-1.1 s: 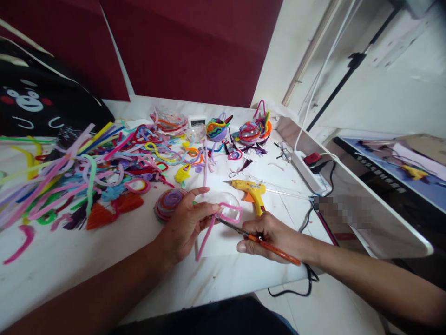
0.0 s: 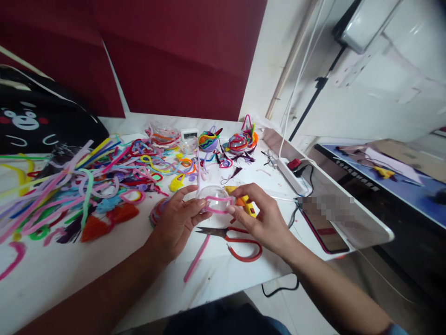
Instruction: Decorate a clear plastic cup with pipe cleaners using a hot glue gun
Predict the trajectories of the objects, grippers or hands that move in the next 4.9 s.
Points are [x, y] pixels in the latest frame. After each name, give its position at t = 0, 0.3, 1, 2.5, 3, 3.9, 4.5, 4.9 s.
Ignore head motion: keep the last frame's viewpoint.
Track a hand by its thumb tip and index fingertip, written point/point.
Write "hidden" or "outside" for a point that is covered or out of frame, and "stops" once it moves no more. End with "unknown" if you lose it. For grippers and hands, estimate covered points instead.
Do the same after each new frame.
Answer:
clear plastic cup with pink pipe cleaner loop: [216, 202] [215, 202] [209, 194] [203, 179] [218, 175] [210, 173] [202, 176] [198, 182]
left hand: [208, 201]/[197, 188] [210, 203]/[199, 188] [207, 198]/[201, 186] [183, 186]/[186, 181] [199, 177]/[199, 172] [194, 179]/[193, 172] [188, 182]/[182, 166] [184, 186]/[179, 171]
right hand: [230, 208]/[231, 200] [214, 200]/[220, 190] [209, 193]/[212, 180] [231, 181]/[229, 173] [230, 173]/[234, 167] [250, 213]/[245, 212] [245, 205]/[247, 195] [249, 198]/[253, 190]

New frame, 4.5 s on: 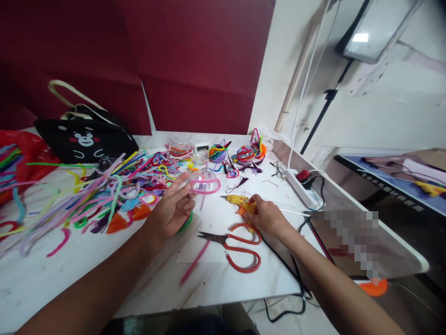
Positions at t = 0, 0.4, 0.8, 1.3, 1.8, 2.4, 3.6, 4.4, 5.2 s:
yellow hot glue gun: [243, 203] [245, 200] [243, 192] [239, 190] [212, 173] [209, 175] [235, 170] [253, 186] [256, 200]
clear plastic cup with pink pipe cleaner loop: [204, 182] [200, 188] [201, 190] [202, 192] [203, 195] [200, 198] [206, 198] [202, 195] [208, 199]
left hand: [191, 187]/[188, 173] [187, 190]/[185, 178] [188, 190]/[183, 178] [192, 193]/[189, 183] [198, 195]/[189, 184] [201, 200]/[196, 191] [198, 197]/[195, 191] [195, 196]/[190, 189] [205, 212]/[205, 199]
right hand: [246, 214]/[250, 204] [252, 207]/[256, 199] [253, 199]/[260, 192] [247, 199]/[243, 199] [207, 198]/[227, 184] [207, 196]/[223, 182] [232, 190]/[248, 184] [253, 198]/[258, 201] [254, 219]/[259, 208]

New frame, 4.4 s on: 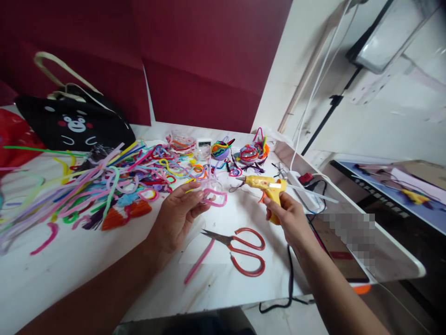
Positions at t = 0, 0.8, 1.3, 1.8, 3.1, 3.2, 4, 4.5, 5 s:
yellow hot glue gun: [268, 187] [278, 203] [277, 209] [276, 210] [277, 213] stops
clear plastic cup with pink pipe cleaner loop: [213, 194] [221, 198] [225, 200] stops
left hand: [206, 194]/[199, 186] [217, 213]/[217, 198] [218, 216]/[222, 202] [217, 215]/[222, 203] [219, 214]/[220, 201] stops
right hand: [264, 199]/[267, 202] [270, 222]/[275, 211] [273, 229]/[275, 214] [275, 230]/[275, 221] stops

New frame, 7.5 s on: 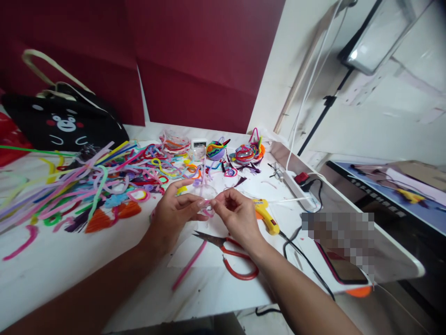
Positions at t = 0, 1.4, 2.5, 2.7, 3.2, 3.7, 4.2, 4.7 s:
left hand: [208, 200]/[194, 182] [203, 197]/[189, 183] [205, 199]/[190, 185] [205, 199]/[190, 186] [206, 201]/[195, 193] [210, 206]/[203, 199] stops
right hand: [211, 201]/[215, 205] [211, 211]/[205, 202] [214, 212]/[206, 203] [214, 213]/[206, 203] stops

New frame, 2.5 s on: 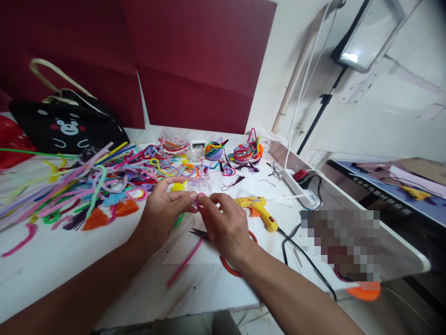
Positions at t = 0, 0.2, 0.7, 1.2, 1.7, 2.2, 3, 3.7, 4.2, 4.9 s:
clear plastic cup with pink pipe cleaner loop: [198, 195] [199, 195] [199, 194] [202, 190] [203, 189] [203, 190] [204, 194] [206, 196] [205, 197] [207, 201]
left hand: [199, 194]/[185, 181] [199, 193]/[185, 182] [199, 195]/[190, 188] [204, 200]/[197, 194] [206, 203]/[199, 194] [205, 204]/[198, 194] [205, 201]/[200, 193] [206, 203]/[202, 196] [208, 205]/[202, 198] [209, 210]/[207, 205]
right hand: [208, 207]/[200, 198] [208, 207]/[200, 197] [209, 207]/[201, 197] [209, 206]/[202, 196] [209, 206]/[203, 195] [207, 205]/[203, 196] [211, 205]/[204, 200] [212, 205]/[204, 203] [212, 206]/[206, 208] [211, 206]/[211, 211]

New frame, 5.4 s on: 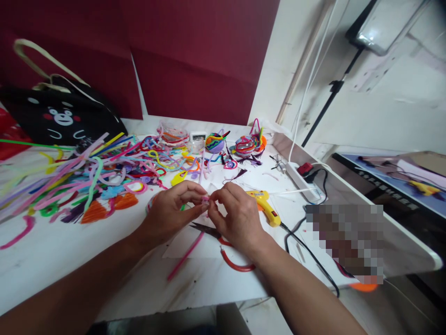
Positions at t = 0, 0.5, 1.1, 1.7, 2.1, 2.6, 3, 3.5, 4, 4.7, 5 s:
left hand: [210, 207]/[205, 197] [209, 206]/[203, 198] [213, 209]/[207, 198] [213, 207]/[204, 194] [213, 205]/[203, 193] [211, 200]/[202, 193] [214, 203]/[202, 192] [213, 204]/[201, 192] [213, 203]/[199, 191] [205, 198]/[195, 187] [202, 193]/[192, 184]
right hand: [212, 201]/[211, 206] [212, 201]/[209, 205] [213, 205]/[212, 207] [211, 205]/[212, 208] [211, 203]/[212, 208] [213, 202]/[211, 209] [214, 201]/[211, 209] [214, 201]/[210, 209] [209, 205]/[208, 213] [204, 216]/[201, 215] [204, 219]/[198, 208]

